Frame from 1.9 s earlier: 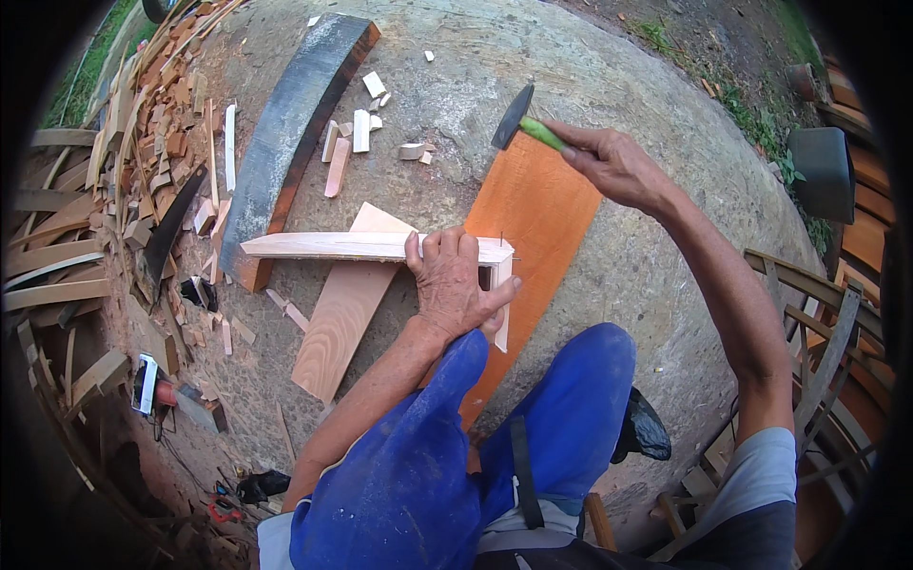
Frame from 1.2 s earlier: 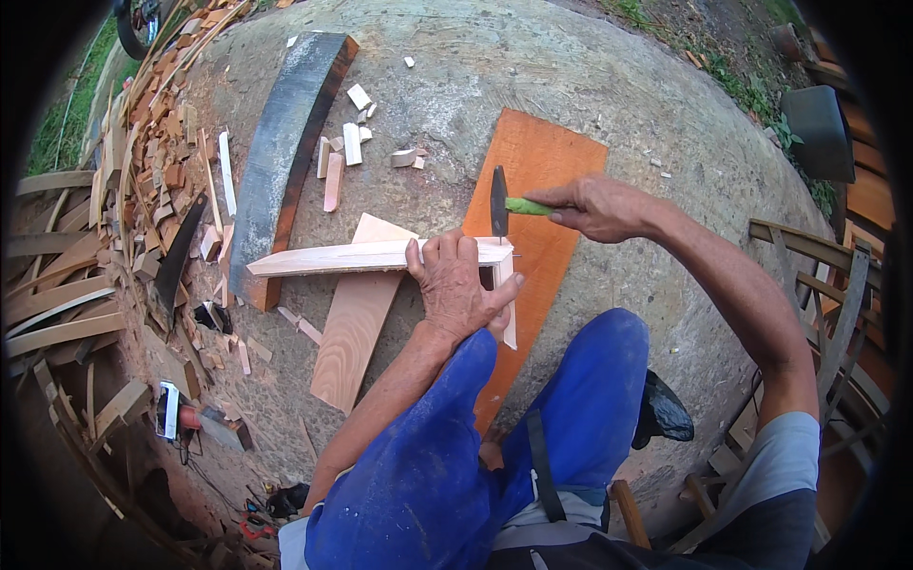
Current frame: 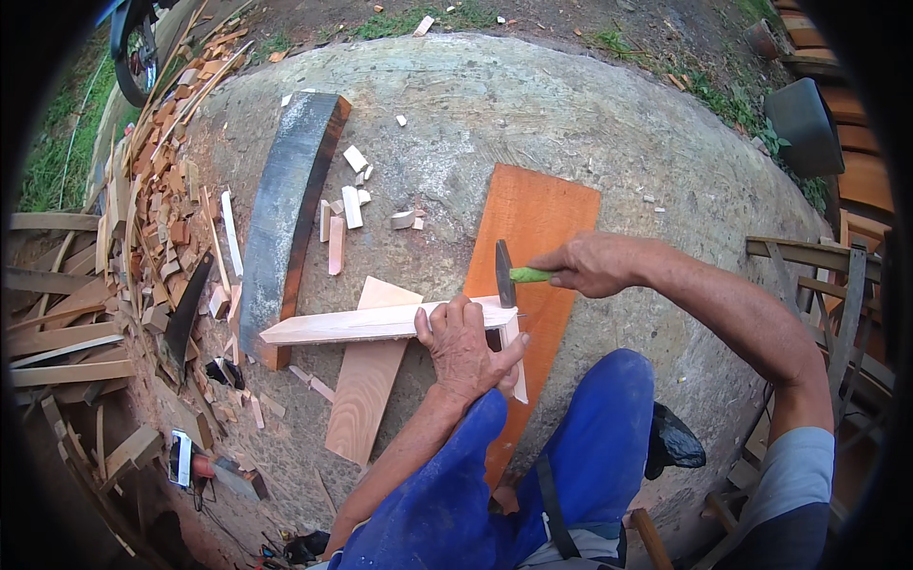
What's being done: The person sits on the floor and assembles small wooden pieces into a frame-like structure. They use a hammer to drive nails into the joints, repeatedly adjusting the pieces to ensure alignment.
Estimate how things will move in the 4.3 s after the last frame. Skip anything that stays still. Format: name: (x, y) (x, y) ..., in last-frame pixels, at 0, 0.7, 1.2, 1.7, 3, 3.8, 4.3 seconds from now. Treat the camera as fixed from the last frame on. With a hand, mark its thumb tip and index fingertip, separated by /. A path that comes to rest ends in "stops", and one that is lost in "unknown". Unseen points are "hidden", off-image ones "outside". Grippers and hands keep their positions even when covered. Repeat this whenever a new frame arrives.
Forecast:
hammer with green handle: (526, 275) (522, 228) (569, 314) (545, 309) (563, 334) (549, 378) (575, 317)
L-shaped pale wooden frame assembly: (407, 322) (408, 320) (420, 320) (402, 304) (417, 333) stops
left hand: (521, 340)/(477, 312) (521, 339)/(476, 311) (469, 323)/(466, 300) (468, 300)/(460, 279) (497, 353)/(490, 284) (496, 345)/(492, 285) (475, 327)/(484, 284)
right hand: (549, 261)/(521, 250) (551, 264)/(530, 248) (564, 336)/(571, 309) (518, 343)/(518, 331) (608, 361)/(573, 330) (594, 388)/(545, 377) (579, 364)/(573, 327)

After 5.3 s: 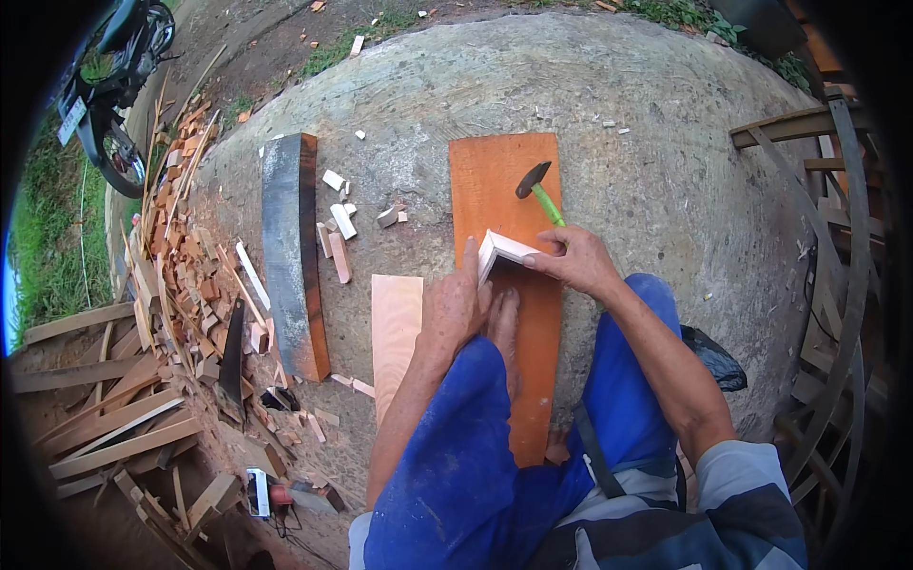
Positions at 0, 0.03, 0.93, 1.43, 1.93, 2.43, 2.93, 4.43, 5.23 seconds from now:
hammer with green handle: (549, 209) (549, 209) (557, 199) (554, 202) (612, 215) (560, 212) (525, 205) (551, 238) (555, 229)
L-shaped pale wooden frame assembly: (484, 264) (483, 265) (491, 248) (471, 289) (466, 271) (447, 273) (468, 274) (451, 293) (453, 289)
left hand: (485, 288)/(466, 238) (485, 287)/(466, 240) (492, 269)/(479, 237) (484, 310)/(471, 265) (462, 306)/(465, 283) (456, 330)/(422, 275) (472, 295)/(434, 253) (461, 219)/(447, 243) (461, 219)/(447, 240)
right hand: (529, 264)/(546, 241) (529, 264)/(546, 241) (533, 249)/(550, 228) (530, 249)/(548, 233) (599, 220)/(591, 217) (542, 245)/(543, 233) (525, 247)/(518, 217) (588, 270)/(558, 231) (583, 268)/(556, 228)

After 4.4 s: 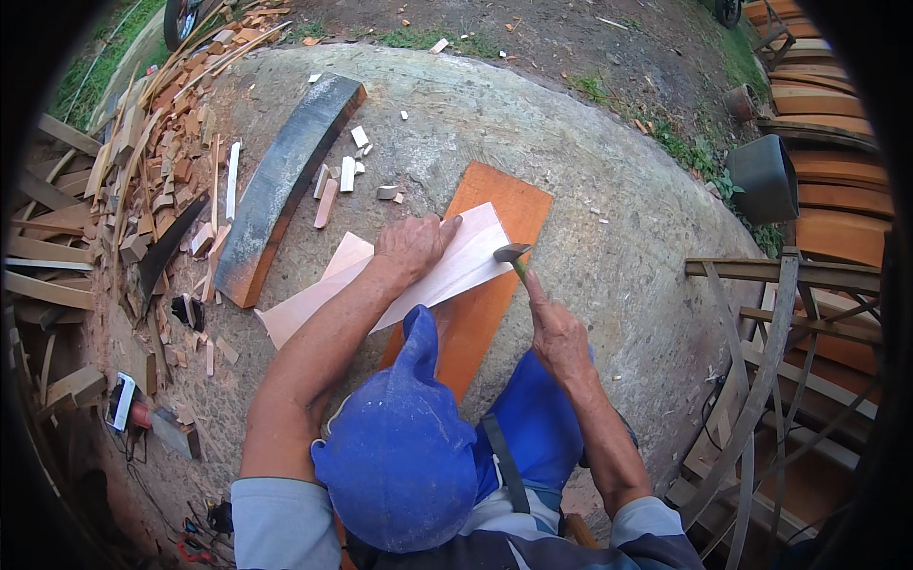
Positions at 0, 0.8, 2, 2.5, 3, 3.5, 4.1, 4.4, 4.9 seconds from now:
hammer with green handle: (521, 271) (527, 265) (516, 248) (522, 254) (537, 262) (569, 227) (569, 228) (550, 238) (604, 292)
L-shaped pale wooden frame assembly: (414, 281) (416, 279) (410, 283) (436, 269) (443, 275) stops
left hand: (457, 224)/(429, 240) (456, 224)/(429, 238) (428, 251)/(433, 275) (441, 287)/(442, 263) (445, 286)/(437, 269) (446, 287)/(438, 274) (441, 290)/(435, 273) (444, 289)/(434, 272) (448, 284)/(436, 271)
right hand: (537, 309)/(530, 267) (534, 306)/(529, 264) (493, 295)/(503, 272) (490, 301)/(503, 277) (535, 289)/(529, 268) (566, 256)/(570, 237) (531, 274)/(531, 245) (537, 272)/(536, 249) (595, 299)/(603, 287)

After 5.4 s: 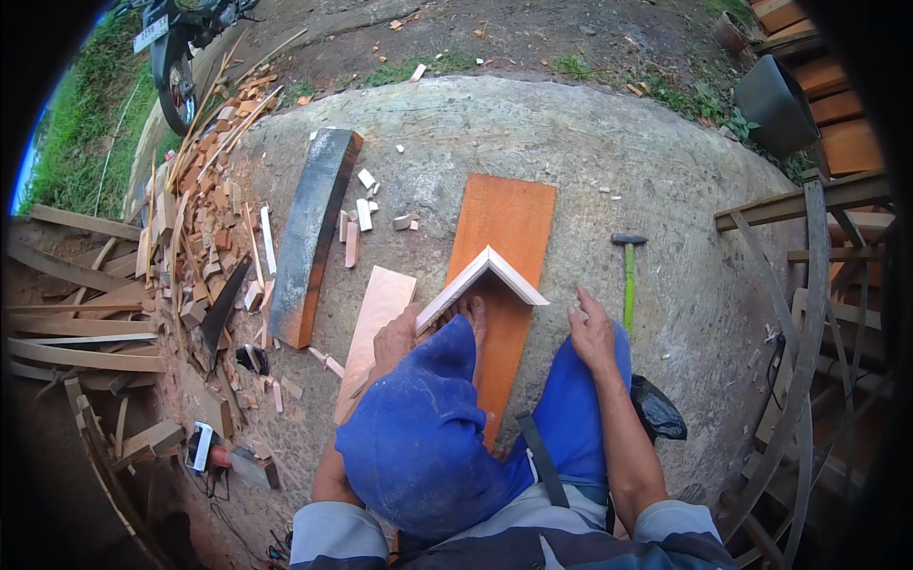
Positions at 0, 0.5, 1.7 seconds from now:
L-shaped pale wooden frame assembly: (442, 301) (429, 299) (517, 318)
left hand: (434, 328)/(419, 312) (429, 315)/(422, 298) (412, 348)/(377, 304)
right hand: (578, 308)/(588, 284) (489, 310)/(472, 268) (504, 332)/(526, 293)

